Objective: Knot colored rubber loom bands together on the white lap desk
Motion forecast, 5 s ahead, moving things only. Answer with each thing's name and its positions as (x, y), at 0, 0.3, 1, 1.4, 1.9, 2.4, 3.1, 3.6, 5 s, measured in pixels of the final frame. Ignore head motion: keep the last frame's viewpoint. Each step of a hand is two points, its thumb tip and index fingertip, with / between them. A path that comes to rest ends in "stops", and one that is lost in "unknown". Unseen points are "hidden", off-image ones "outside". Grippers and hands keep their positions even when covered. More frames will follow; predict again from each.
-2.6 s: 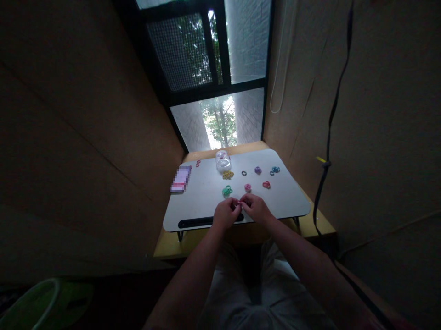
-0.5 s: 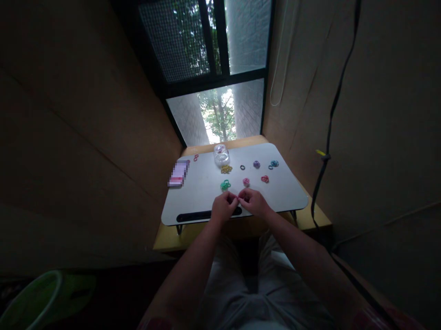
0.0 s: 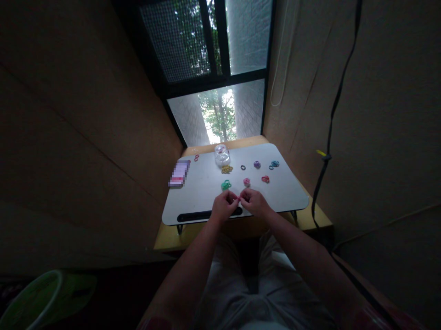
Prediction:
pink and red loom band chain: (238, 198) (239, 198) (238, 198) (237, 196) (239, 196) (237, 196) (238, 197) (238, 197) (248, 190)
left hand: (238, 199)/(235, 200) (239, 198)/(237, 199) (237, 198)/(234, 200) (237, 198)/(235, 198) (237, 197)/(237, 197) (237, 197)/(236, 198) (238, 198)/(239, 197) (237, 196)/(235, 199) (239, 183)/(236, 185)
right hand: (242, 199)/(241, 200) (242, 198)/(242, 200) (241, 199)/(242, 199) (240, 198)/(238, 198) (240, 198)/(240, 199) (240, 197)/(238, 199) (241, 197)/(242, 199) (241, 197)/(242, 200) (251, 189)/(249, 192)

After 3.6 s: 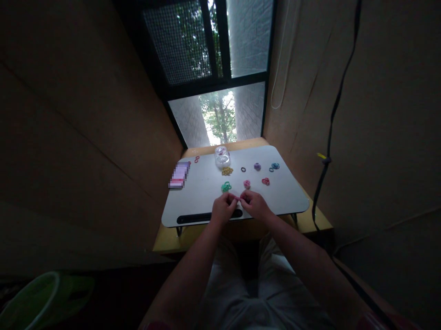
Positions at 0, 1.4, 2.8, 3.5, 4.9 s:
pink and red loom band chain: (238, 199) (249, 192) (247, 193) (245, 196) (240, 195)
red loom band: (196, 161) (196, 161) (196, 161) (197, 160) (238, 196)
left hand: (237, 199)/(235, 201) (239, 185)/(236, 187) (232, 177)/(234, 173) (204, 166)/(201, 165) (243, 197)/(239, 195)
right hand: (241, 200)/(242, 202) (251, 191)/(250, 194) (249, 194)/(247, 196) (247, 196)/(245, 199) (242, 196)/(243, 198)

